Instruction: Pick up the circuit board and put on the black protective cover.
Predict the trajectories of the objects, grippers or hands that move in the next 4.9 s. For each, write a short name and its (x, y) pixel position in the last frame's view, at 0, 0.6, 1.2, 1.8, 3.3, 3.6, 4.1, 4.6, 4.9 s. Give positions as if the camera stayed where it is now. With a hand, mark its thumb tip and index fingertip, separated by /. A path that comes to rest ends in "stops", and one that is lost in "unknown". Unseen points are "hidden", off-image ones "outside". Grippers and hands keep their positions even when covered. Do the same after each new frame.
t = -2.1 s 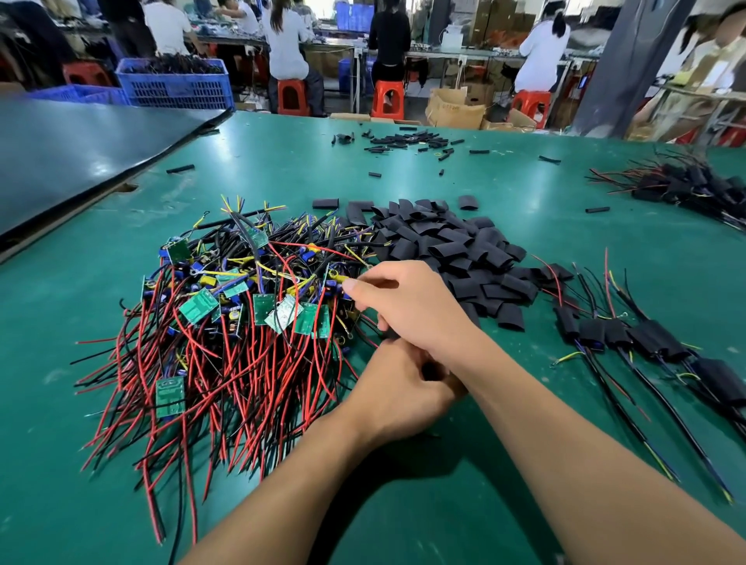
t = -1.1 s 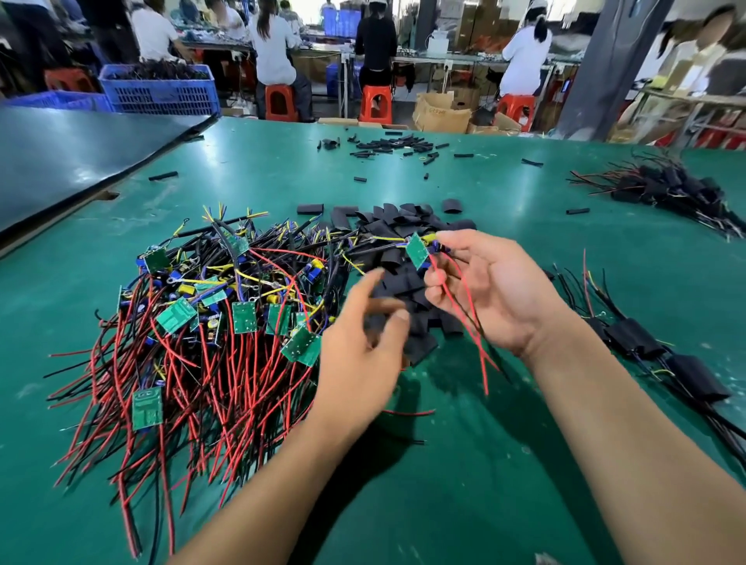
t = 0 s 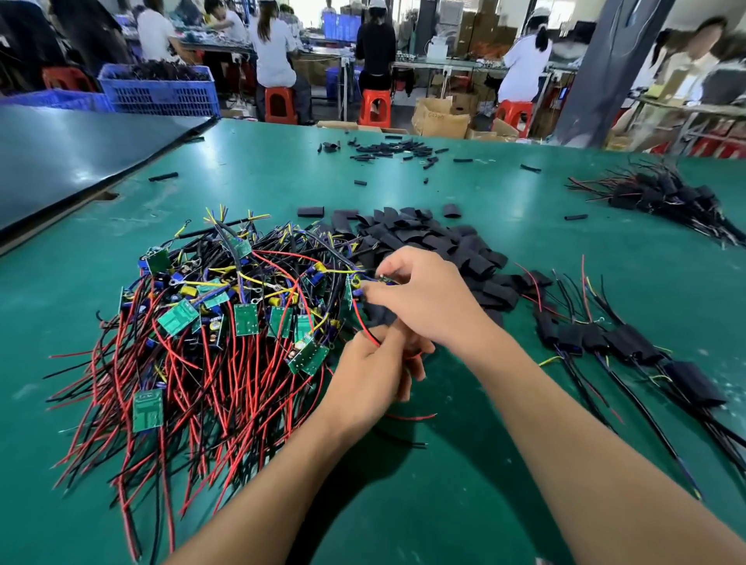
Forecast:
green circuit board with wires: (354, 289) (419, 284) (362, 255) (390, 220) (423, 343) (443, 328) (437, 344) (426, 356) (403, 334)
left hand: (406, 318)/(430, 357) (345, 280)/(404, 316) (412, 318)/(433, 375) (362, 289)/(377, 279) (411, 316)/(419, 324) (429, 334)/(432, 316) (429, 311)/(447, 345) (420, 347)/(438, 340) (395, 327)/(428, 318)
right hand: (356, 286)/(376, 281) (395, 258)/(389, 252) (380, 263)/(371, 273) (409, 220)/(388, 206) (432, 362)/(415, 330) (458, 331)/(450, 330) (451, 347)/(444, 336) (491, 300)/(475, 312) (489, 298)/(474, 312)

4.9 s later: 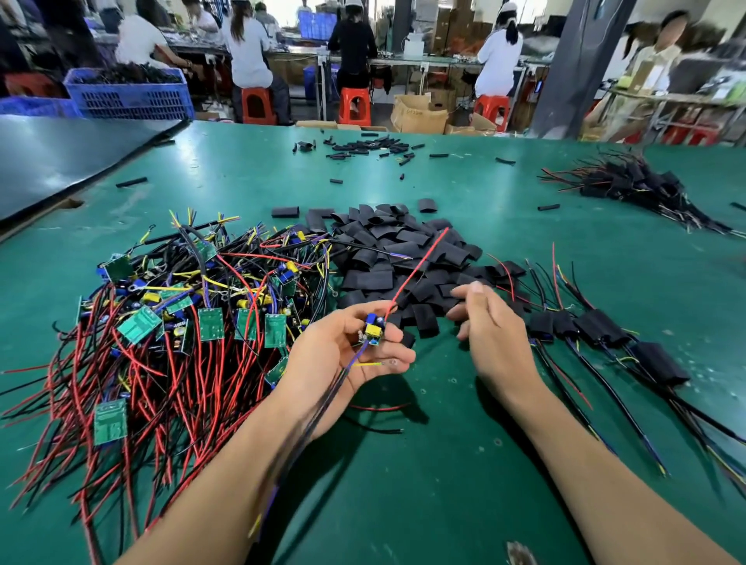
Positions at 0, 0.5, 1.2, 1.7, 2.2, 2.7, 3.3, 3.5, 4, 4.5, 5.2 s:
green circuit board with wires: (373, 330) (371, 354) hidden hidden hidden hidden hidden hidden hidden hidden hidden
black protective sleeve: (425, 320) (432, 312) (440, 294) (439, 311) (449, 324) (454, 311) (458, 330) (441, 363) (448, 357) (464, 316) (463, 308)
left hand: (364, 323)/(396, 312) (383, 326)/(390, 331) (393, 332)/(405, 324) (372, 338)/(401, 323) (375, 334)/(404, 325) (404, 331)/(416, 336) (392, 329)/(403, 337) (389, 323)/(394, 336) (387, 325)/(396, 333) (390, 324)/(401, 334) (399, 329)/(409, 341)
right hand: (459, 290)/(445, 305) (426, 323)/(435, 301) (445, 290)/(432, 292) (448, 309)/(428, 296) (430, 279)/(427, 304) (417, 300)/(423, 309) (445, 286)/(414, 299) (426, 301)/(418, 299) (431, 375)/(429, 335) (427, 297)/(430, 315) (452, 280)/(444, 301)

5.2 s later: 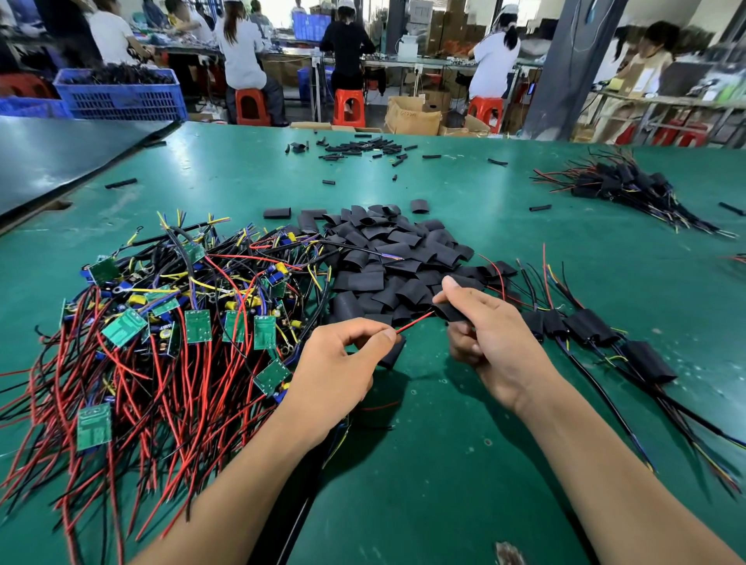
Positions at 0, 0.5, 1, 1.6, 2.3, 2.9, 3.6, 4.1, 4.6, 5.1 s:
green circuit board with wires: hidden hidden (334, 411) (333, 408) (390, 352) (381, 357) (378, 360) (388, 323) (390, 323) (400, 337)
black protective sleeve: (452, 309) (442, 291) (436, 301) (421, 315) (472, 281) (444, 297) (408, 316) (409, 310) (406, 311) (406, 323)
left hand: (389, 330)/(399, 342) (379, 322)/(393, 336) (372, 323)/(381, 339) (379, 323)/(386, 341) (395, 333)/(400, 336) (397, 331)/(402, 348) (397, 328)/(397, 340) (378, 326)/(384, 317) (376, 325)/(380, 321) (393, 344)/(396, 326)
right hand: (441, 280)/(433, 302) (441, 296)/(434, 287) (426, 314)/(415, 290) (409, 336)/(403, 309) (452, 285)/(450, 288) (424, 302)/(425, 290) (402, 323)/(390, 311) (405, 308)/(390, 300) (410, 304)/(382, 306) (416, 299)/(391, 310)

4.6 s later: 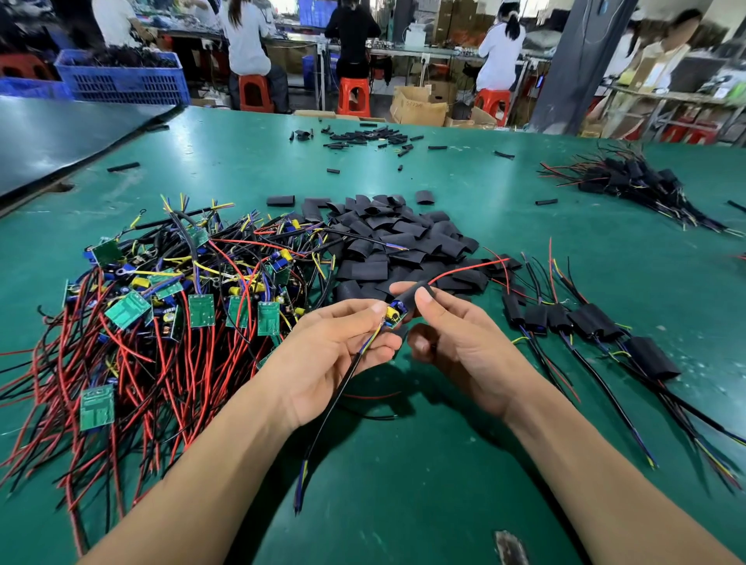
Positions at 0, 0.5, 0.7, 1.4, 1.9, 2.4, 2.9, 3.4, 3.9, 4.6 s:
green circuit board with wires: (395, 312) (405, 326) (406, 325) (398, 316) (395, 311) (397, 309) (395, 305) (396, 304) (397, 305) (385, 308)
black protective sleeve: (413, 299) (412, 312) (414, 308) (404, 305) (397, 305) (399, 306) (394, 300) (395, 298) (391, 299) (382, 306)
left hand: (382, 313)/(386, 310) (398, 333)/(401, 315) (401, 335)/(401, 319) (393, 327)/(394, 319) (394, 327)/(393, 319) (398, 327)/(398, 290) (391, 318)/(387, 290) (391, 318)/(387, 286) (380, 297)/(382, 298) (381, 305)/(363, 300)
right hand: (417, 293)/(388, 295) (421, 288)/(397, 299) (420, 286)/(409, 321) (406, 300)/(404, 308) (388, 324)/(383, 309) (393, 324)/(387, 299) (399, 324)/(399, 288) (401, 322)/(400, 286) (401, 319)/(387, 294) (396, 323)/(399, 301)

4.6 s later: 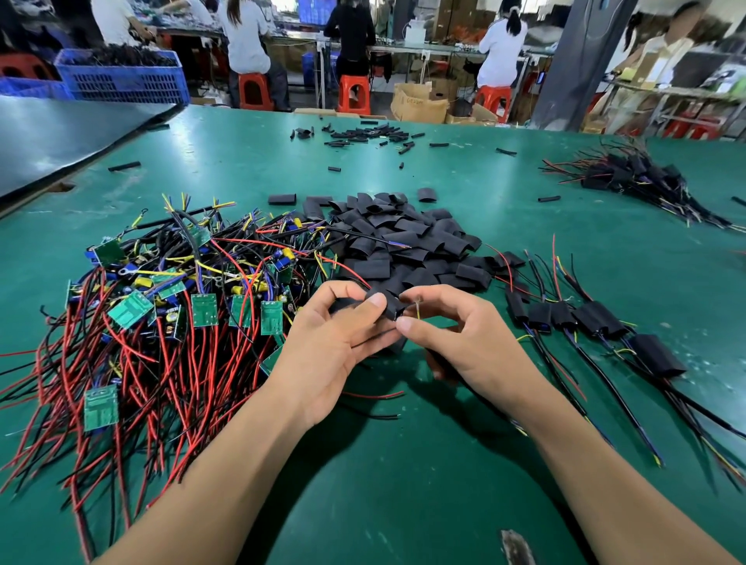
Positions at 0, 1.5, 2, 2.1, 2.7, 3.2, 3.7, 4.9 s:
green circuit board with wires: (389, 306) (390, 307) (386, 307) (387, 308) (391, 312) (390, 313) (388, 309) (420, 312)
black protective sleeve: (386, 304) (381, 304) (382, 305) (383, 307) (390, 311) (389, 313) (388, 309) (420, 312)
left hand: (385, 303)/(367, 298) (386, 306)/(369, 299) (377, 295)/(373, 304) (376, 297)/(373, 303) (384, 313)/(381, 301) (377, 307)/(378, 309) (374, 307)/(368, 302) (382, 298)/(399, 302)
right hand: (401, 321)/(403, 299) (400, 319)/(398, 304) (397, 324)/(401, 309) (396, 327)/(401, 311) (395, 333)/(410, 319) (401, 327)/(393, 299) (399, 329)/(391, 296) (404, 324)/(408, 293)

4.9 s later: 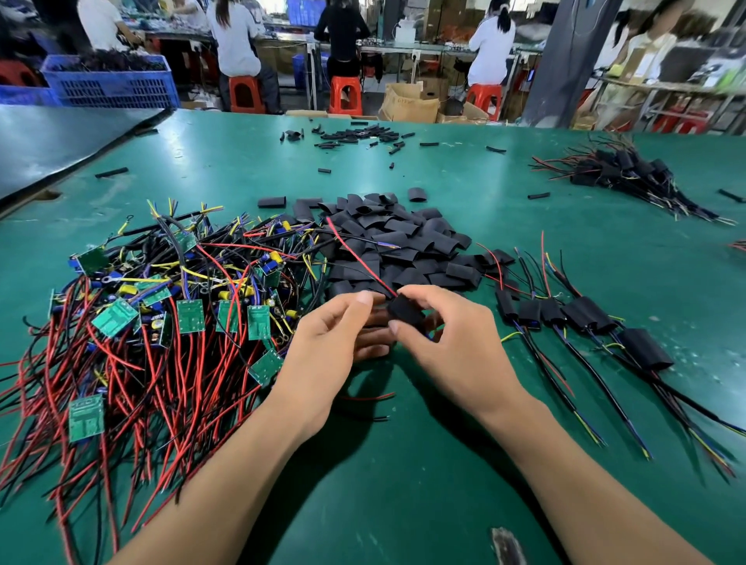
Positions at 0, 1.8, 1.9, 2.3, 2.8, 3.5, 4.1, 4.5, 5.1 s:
green circuit board with wires: (407, 312) (532, 305) stops
black protective sleeve: (407, 312) (532, 305) stops
green circuit board with wires: (266, 368) hidden (296, 331) (360, 290) (386, 295) (400, 315) (391, 291) (330, 283) (342, 325)
black protective sleeve: hidden hidden hidden hidden hidden hidden hidden (379, 340) (396, 322)

